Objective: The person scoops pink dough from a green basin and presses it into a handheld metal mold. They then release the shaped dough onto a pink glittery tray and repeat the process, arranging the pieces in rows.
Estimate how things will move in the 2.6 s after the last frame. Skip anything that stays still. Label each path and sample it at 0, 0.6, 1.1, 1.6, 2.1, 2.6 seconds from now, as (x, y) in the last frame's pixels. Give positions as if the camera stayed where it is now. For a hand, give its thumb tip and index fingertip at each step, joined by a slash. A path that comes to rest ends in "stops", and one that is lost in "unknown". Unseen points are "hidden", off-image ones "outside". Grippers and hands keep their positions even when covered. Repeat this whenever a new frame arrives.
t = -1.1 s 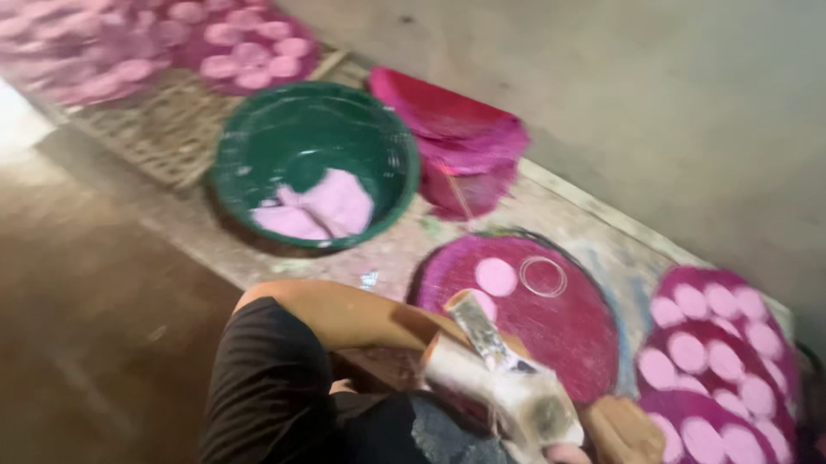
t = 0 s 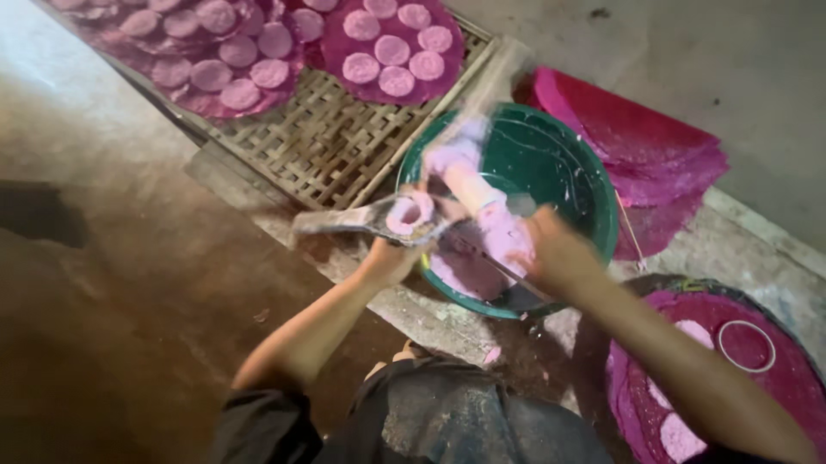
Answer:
metal dough press with wooden lever: (413, 217) (427, 215) (446, 211) (453, 248) (454, 238) (451, 226)
dough-coated spatula: (503, 267) (492, 267) (535, 278) (509, 270) (509, 257) (511, 245)
scoop of pink dough: hidden hidden (491, 260) (488, 253) (477, 233) (466, 223)
left hand: (439, 238)/(439, 232) (453, 213)/(438, 190) (458, 223)/(454, 179) (490, 260)/(480, 220) (462, 232)/(468, 204) (469, 229)/(469, 184)
right hand: (511, 262)/(525, 227) (508, 294)/(486, 267) (581, 311)/(566, 297) (546, 292)/(534, 271) (557, 291)/(545, 265) (559, 278)/(544, 247)

